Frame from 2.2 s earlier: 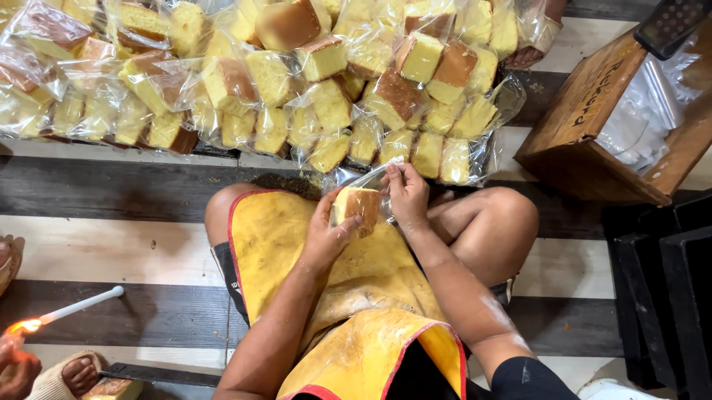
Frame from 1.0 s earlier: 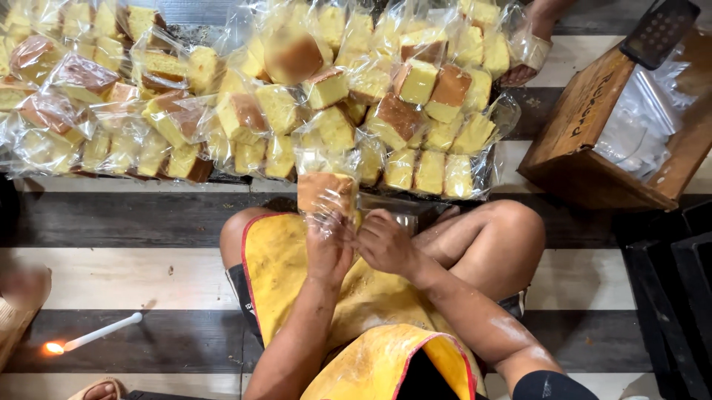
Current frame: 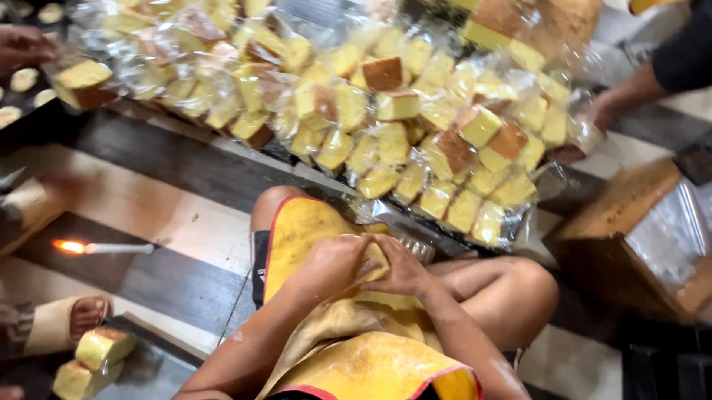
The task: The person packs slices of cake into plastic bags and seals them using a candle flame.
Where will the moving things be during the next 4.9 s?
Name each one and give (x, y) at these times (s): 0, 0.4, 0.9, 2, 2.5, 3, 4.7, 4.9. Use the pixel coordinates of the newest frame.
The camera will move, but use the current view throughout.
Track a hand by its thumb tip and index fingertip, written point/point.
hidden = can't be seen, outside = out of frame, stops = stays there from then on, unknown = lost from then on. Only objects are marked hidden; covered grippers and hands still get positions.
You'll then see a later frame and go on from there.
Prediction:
yellow cake slice in clear plastic bag: (372, 261) (371, 249) (411, 218) (393, 188) (392, 167) (293, 273) (243, 312) (228, 329)
left hand: (372, 268)/(367, 241) (362, 237)/(355, 235) (252, 343)/(239, 331) (294, 377)/(272, 362) (315, 357)/(289, 349) (289, 382)/(267, 375) unknown
right hand: (363, 290)/(367, 235) (366, 265)/(377, 231) (419, 223)/(421, 205) (405, 189)/(409, 156) (430, 160)/(402, 149) (319, 270)/(296, 237) (245, 301)/(235, 272) (226, 321)/(216, 294)

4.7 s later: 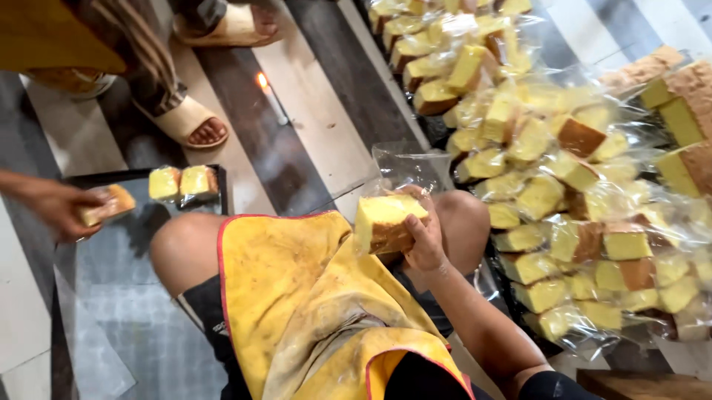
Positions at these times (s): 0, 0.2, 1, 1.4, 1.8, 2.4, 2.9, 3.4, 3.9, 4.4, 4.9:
yellow cake slice in clear plastic bag: (389, 223) (346, 222) (266, 226) (296, 218) (311, 227) (315, 227) (308, 184) (303, 128) (304, 136) (288, 170) (249, 196)
right hand: (409, 217)/(404, 190) (365, 218)/(363, 192) (304, 204)/(303, 206) (320, 179)/(315, 188) (322, 181)/(305, 192) (310, 188)/(309, 180) (300, 171)/(302, 173) (298, 119)/(297, 127) (295, 120)/(297, 134) (293, 168)/(293, 185) (295, 180)/(287, 197)

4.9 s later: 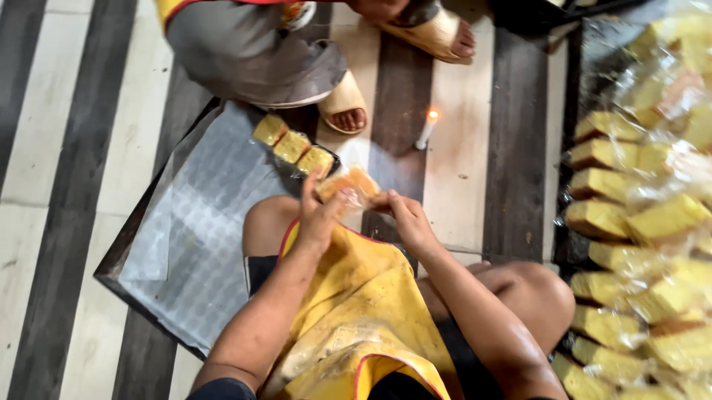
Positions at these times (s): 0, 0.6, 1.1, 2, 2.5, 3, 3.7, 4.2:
yellow cake slice in clear plastic bag: (347, 187) (296, 152) (256, 125) stops
yellow cake slice in clear plastic bag: hidden hidden hidden (527, 216) (384, 235) (388, 236) (380, 227) (382, 242)
left hand: (340, 188)/(317, 164) (252, 116)/(234, 94) (266, 128)/(252, 113) (396, 249)/(394, 216) (384, 236)/(383, 214) (384, 226)/(387, 212) (365, 199)/(360, 197) (383, 210)/(386, 215)
right hand: (392, 192)/(377, 200) (377, 202)/(372, 202) (490, 170)/(499, 158) (547, 219)/(553, 217) (421, 205)/(431, 189) (415, 196)/(405, 205) (410, 198)/(395, 206) (417, 196)/(401, 189)

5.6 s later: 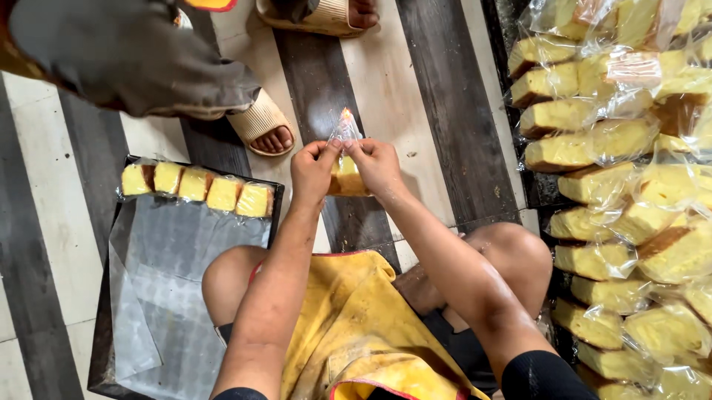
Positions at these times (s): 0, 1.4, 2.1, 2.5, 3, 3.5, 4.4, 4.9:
yellow cake slice in clear plastic bag: (348, 174) (179, 232) (89, 182) (110, 176) (122, 126) stops
yellow cake slice in clear plastic bag: (675, 121) (675, 121) (675, 121) (675, 121) (675, 121) (675, 121) (675, 121) (694, 110)
left hand: (336, 140)/(340, 148) (199, 230)/(153, 224) (109, 187)/(62, 172) (136, 159)/(86, 157) (79, 204)/(87, 194) (132, 185)/(158, 166) (327, 212)/(312, 193) (364, 212)/(362, 205)
right hand: (347, 141)/(345, 151) (337, 217)/(325, 222) (329, 226)/(325, 229) (328, 235)/(326, 237) (327, 240)/(323, 241) (319, 233)/(315, 233) (543, 108)/(570, 86) (681, 83)/outside

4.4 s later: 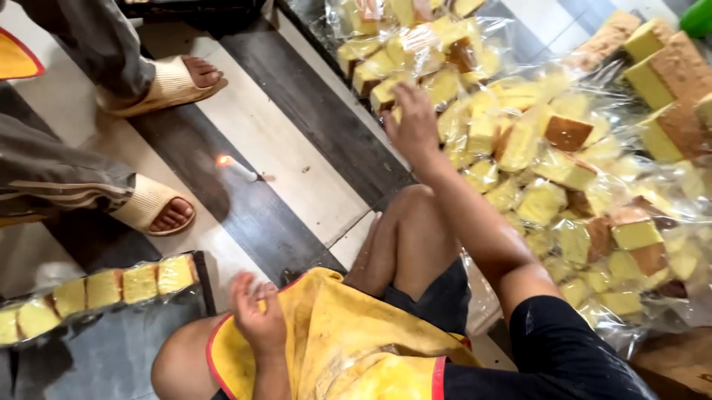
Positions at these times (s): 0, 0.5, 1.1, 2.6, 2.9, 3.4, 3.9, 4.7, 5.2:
yellow cake slice in clear plastic bag: (465, 56) (473, 57) (481, 59) (290, 299) (289, 300) (303, 284) (302, 294) (275, 208) (271, 210)
left hand: (266, 283)/(243, 275) (301, 265)/(298, 260) (305, 267)/(300, 262) (250, 281)/(258, 274) (231, 280)/(247, 278) (296, 272)/(289, 266) (266, 260)/(277, 263) (248, 187)/(252, 189) (243, 189)/(251, 194)
right hand: (383, 116)/(390, 93) (459, 59)/(463, 36) (495, 35)/(491, 44) (302, 236)/(293, 242) (284, 267)/(283, 274) (301, 229)/(285, 245) (287, 256)/(298, 252) (258, 179)/(262, 192) (254, 180)/(263, 195)

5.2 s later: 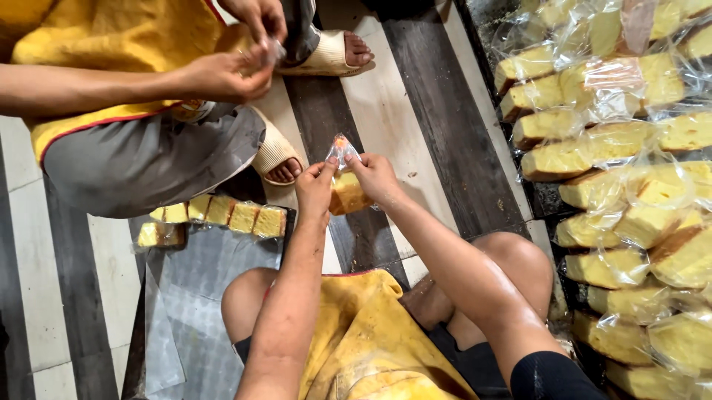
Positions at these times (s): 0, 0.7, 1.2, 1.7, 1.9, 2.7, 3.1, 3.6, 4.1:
yellow cake slice in clear plastic bag: (348, 191) (310, 210) (253, 193) (246, 206) (256, 202) (261, 213) stops
yellow cake slice in clear plastic bag: (553, 162) (553, 162) (553, 162) (553, 162) (553, 162) (543, 143) (556, 150) (438, 189) (367, 253)
left hand: (333, 159)/(338, 166) (327, 225)/(296, 205) (258, 195)/(232, 182) (266, 204)/(225, 174) (281, 193)/(269, 185) (302, 195)/(298, 185) (321, 209)/(320, 205) (373, 250)/(360, 209) (373, 260)/(367, 231)
right hand: (347, 155)/(348, 172) (327, 187)/(326, 205) (329, 176)/(319, 186) (320, 176)/(316, 181) (329, 173)/(325, 177) (544, 124)/(568, 95) (565, 123)/(580, 123) (452, 192)/(457, 191) (407, 207)/(415, 197)

